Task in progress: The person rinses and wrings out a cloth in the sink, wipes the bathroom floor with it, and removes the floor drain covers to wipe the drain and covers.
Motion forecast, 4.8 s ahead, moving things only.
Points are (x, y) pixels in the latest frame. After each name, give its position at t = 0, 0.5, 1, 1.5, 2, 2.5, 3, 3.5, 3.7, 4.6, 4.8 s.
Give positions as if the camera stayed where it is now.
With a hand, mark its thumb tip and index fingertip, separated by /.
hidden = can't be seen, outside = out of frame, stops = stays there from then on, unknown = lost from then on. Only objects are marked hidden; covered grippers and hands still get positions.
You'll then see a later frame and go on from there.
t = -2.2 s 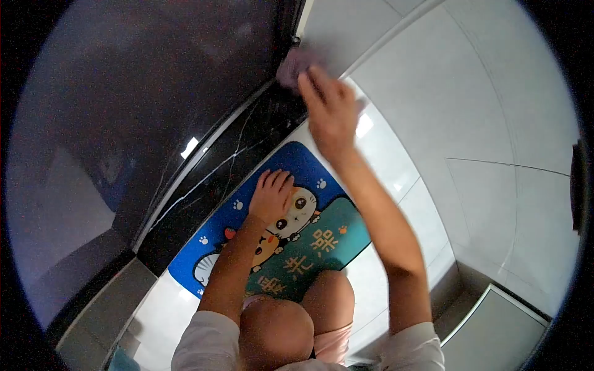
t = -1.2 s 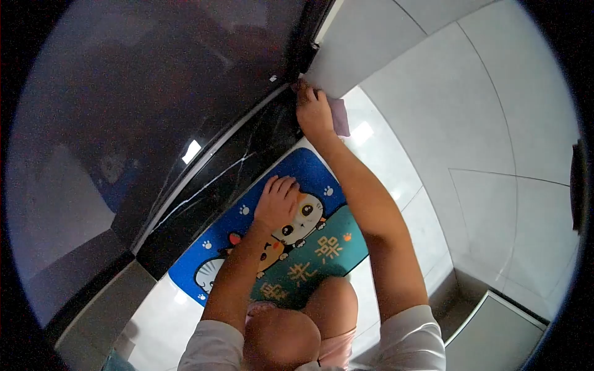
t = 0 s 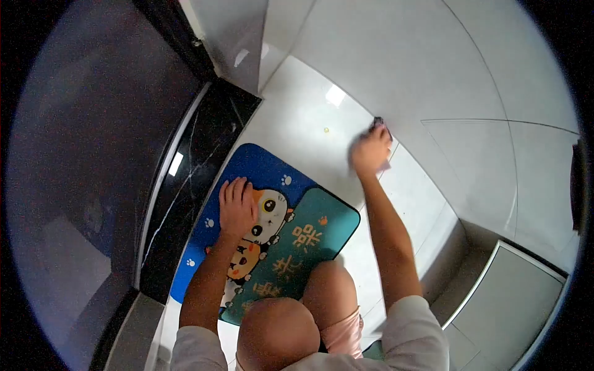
purple cloth: (376, 143) (374, 134) (343, 109) (377, 148) (375, 231) (406, 213) (448, 219) (447, 238) (414, 248) (343, 280) (415, 225)
left hand: (252, 199)/(250, 185) (250, 198)/(249, 185) (251, 198)/(249, 185) (250, 197)/(250, 184) (328, 216)/(330, 202) (372, 217)/(374, 204) (375, 219)/(379, 206) (379, 221)/(383, 210) (377, 220)/(382, 209) (337, 236)/(338, 223) (335, 238)/(336, 225)
right hand: (367, 137)/(382, 124) (371, 138)/(376, 122) (333, 112)/(339, 94) (368, 156)/(373, 141) (370, 234)/(376, 223) (394, 219)/(402, 208) (442, 214)/(452, 206) (442, 240)/(450, 234) (407, 255)/(411, 247) (341, 280)/(333, 275) (412, 226)/(415, 218)

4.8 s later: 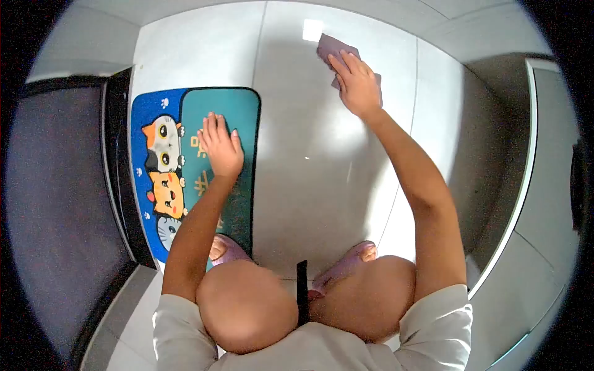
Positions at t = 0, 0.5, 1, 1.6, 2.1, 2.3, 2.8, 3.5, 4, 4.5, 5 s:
purple cloth: (346, 67) (379, 143) (377, 194) (385, 195) (310, 91) (278, 101) (275, 121) (244, 262) (219, 287) (180, 283) (197, 294)
left hand: (235, 131)/(221, 115) (312, 145)/(309, 123) (341, 147)/(342, 129) (337, 160)/(338, 142) (248, 195)/(245, 179) (204, 231)/(197, 218) (216, 277)/(205, 267) (204, 275)/(190, 266) (205, 302)/(196, 292) (251, 320)/(241, 313) (260, 316)/(251, 321)
right hand: (341, 70)/(334, 56) (375, 158)/(368, 142) (371, 209)/(362, 199) (378, 207)/(372, 194) (304, 111)/(291, 86) (272, 128)/(257, 101) (268, 137)/(261, 113) (253, 274)/(239, 265) (229, 292)/(213, 291) (188, 286)/(180, 285) (204, 296)/(198, 297)

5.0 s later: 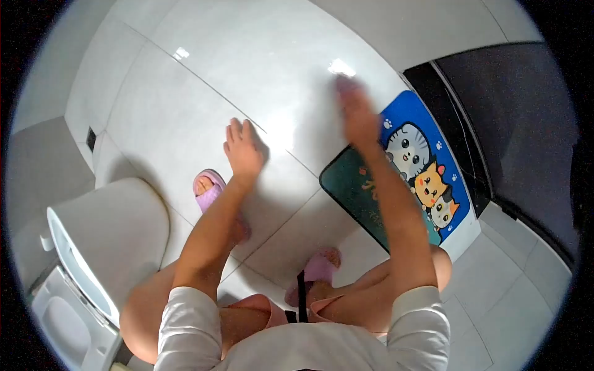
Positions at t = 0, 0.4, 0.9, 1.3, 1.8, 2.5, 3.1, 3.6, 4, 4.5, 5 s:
purple cloth: (353, 100) (276, 122) (253, 84) (315, 22) (227, 91) (193, 143) (156, 163) (170, 116) (212, 128) (265, 9) (243, 19)
left hand: (256, 145)/(250, 122) (247, 136)/(237, 116) (253, 131)/(238, 113) (255, 130)/(236, 112) (234, 154)/(229, 135) (198, 231)/(184, 220) (188, 242)/(179, 236) (186, 211)/(177, 202) (203, 143)/(184, 134) (227, 110)/(196, 98) (188, 118)/(193, 97)
right hand: (344, 106)/(344, 91) (277, 132)/(265, 121) (247, 95)/(237, 84) (308, 26)/(305, 10) (231, 103)/(210, 100) (198, 153)/(185, 151) (160, 173)/(151, 171) (174, 122)/(165, 121) (215, 143)/(200, 143) (263, 18)/(251, 8) (238, 27)/(232, 14)

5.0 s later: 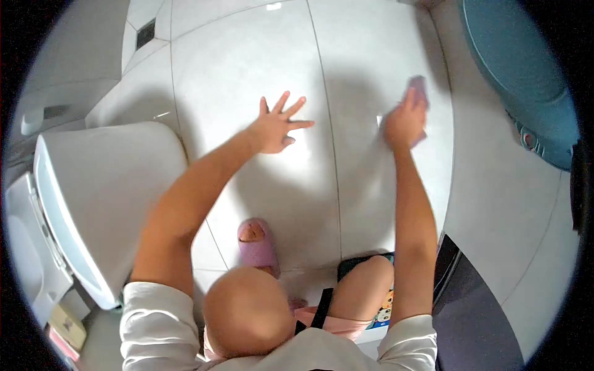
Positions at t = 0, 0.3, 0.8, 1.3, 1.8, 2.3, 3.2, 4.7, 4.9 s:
purple cloth: (415, 106) (257, 134) (331, 43) (339, 36) (444, 99) (405, 78) outside outside outside
left hand: (291, 142)/(312, 125) (222, 91)/(228, 82) (232, 88)/(228, 75) (305, 62)/(300, 44) unknown
right hand: (404, 105)/(413, 89) (237, 124)/(236, 111) (323, 46)/(317, 30) (329, 41)/(323, 27) (435, 93)/(447, 85) (396, 82)/(400, 67) outside outside outside

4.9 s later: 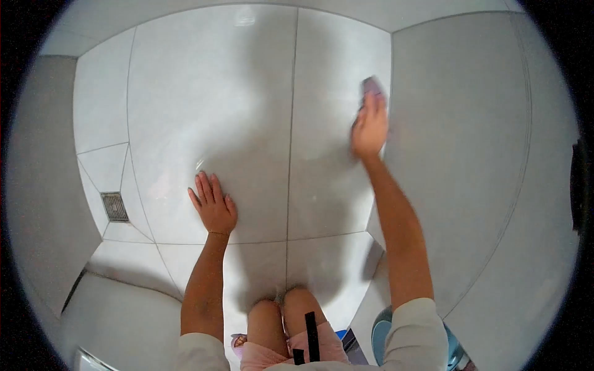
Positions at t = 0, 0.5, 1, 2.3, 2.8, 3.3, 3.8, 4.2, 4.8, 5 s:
purple cloth: (372, 107) (330, 85) (204, 132) (181, 264) (164, 263) (160, 212) (138, 147) (112, 191) (135, 102) (141, 49)
left hand: (226, 195)/(213, 175) (226, 196)/(212, 176) (226, 198)/(211, 179) (186, 295)/(177, 291) (178, 286)/(169, 286) (155, 264)/(141, 262) (125, 219)/(117, 227) stops
right hand: (364, 110)/(370, 92) (319, 92)/(320, 75) (204, 151)/(184, 140) (187, 271)/(173, 272) (170, 272)/(155, 270) (163, 221)/(153, 208) (142, 160)/(130, 152) (117, 193)/(107, 192) (133, 113)/(130, 102) (133, 54)/(131, 37)

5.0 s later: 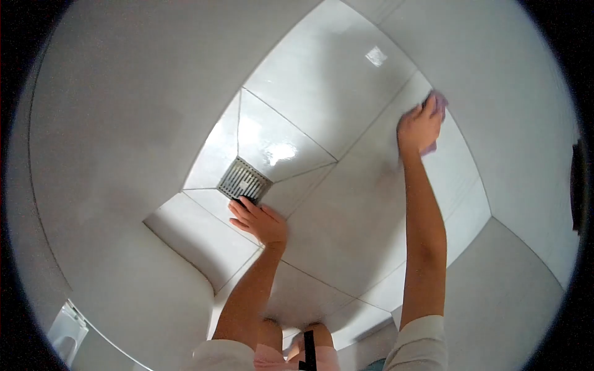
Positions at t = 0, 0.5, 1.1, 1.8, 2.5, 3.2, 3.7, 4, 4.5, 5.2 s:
purple cloth: (432, 118) (250, 150) (244, 181) (227, 222) (263, 262) (213, 253) (203, 243) (266, 202) (300, 195) (300, 192)
left hand: (262, 206)/(240, 197) (263, 206)/(240, 197) (260, 211)/(239, 203) (222, 243)/(204, 235) (220, 244)/(204, 237) (237, 272)/(219, 264) (238, 269)/(220, 262) (236, 267)/(224, 260) (244, 190)/(229, 180) (235, 172)/(227, 172)
right hand: (421, 107)/(435, 96) (244, 158)/(228, 143) (239, 198)/(223, 188) (231, 231)/(212, 224) (263, 271)/(247, 265) (218, 263)/(202, 259) (209, 250)/(191, 247) (267, 213)/(251, 199) (291, 202)/(288, 185) (291, 204)/(287, 184)

